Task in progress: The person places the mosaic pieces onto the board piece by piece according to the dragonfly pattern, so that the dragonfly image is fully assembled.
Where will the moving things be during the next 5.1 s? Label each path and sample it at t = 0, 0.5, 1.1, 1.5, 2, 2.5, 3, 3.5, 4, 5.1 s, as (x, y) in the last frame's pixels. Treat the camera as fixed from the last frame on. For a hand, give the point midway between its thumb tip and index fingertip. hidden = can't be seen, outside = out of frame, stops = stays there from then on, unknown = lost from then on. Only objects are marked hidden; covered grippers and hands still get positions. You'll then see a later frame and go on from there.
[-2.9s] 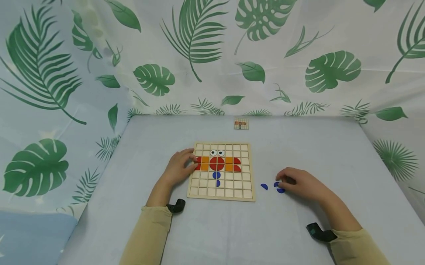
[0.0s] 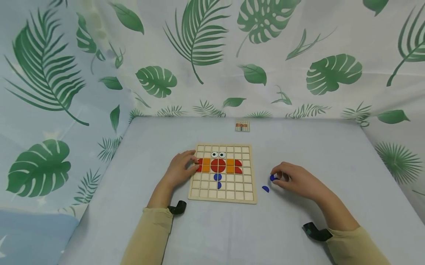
blue semicircle mosaic piece: (272, 178) (244, 171) (215, 174) (214, 180) (215, 183) stops
right hand: (279, 179) (251, 173) (222, 175) (220, 182) (221, 185) (220, 185) (222, 181) (253, 167) (281, 171) (282, 180)

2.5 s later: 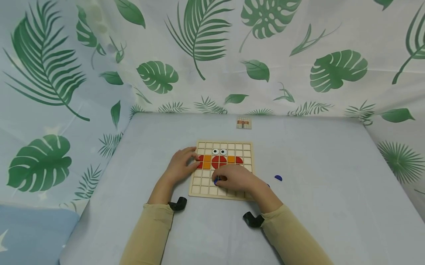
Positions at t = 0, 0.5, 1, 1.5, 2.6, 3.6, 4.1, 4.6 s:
blue semicircle mosaic piece: (278, 177) (278, 177) (278, 177) (278, 177) (277, 177) (276, 175) (260, 173) (240, 174)
right hand: (221, 183) (224, 178) (255, 164) (283, 169) (283, 178) (283, 176) (266, 174) (246, 175)

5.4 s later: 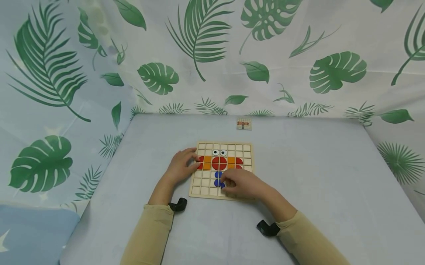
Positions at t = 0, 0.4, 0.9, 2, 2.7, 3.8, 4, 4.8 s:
right hand: (228, 187) (226, 190) (226, 191) (228, 189) (233, 182) (272, 180) stops

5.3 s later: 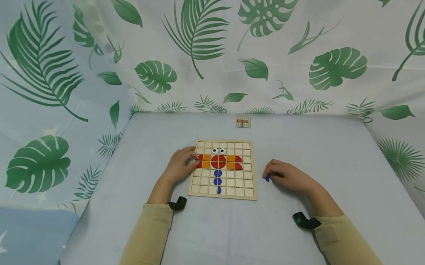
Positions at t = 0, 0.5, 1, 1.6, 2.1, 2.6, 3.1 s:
blue semicircle mosaic piece: (268, 178) (267, 177) (266, 175) (254, 172) (221, 177) (215, 187) (215, 188)
right hand: (274, 177) (273, 177) (273, 177) (261, 173) (228, 180) (221, 189) (220, 190)

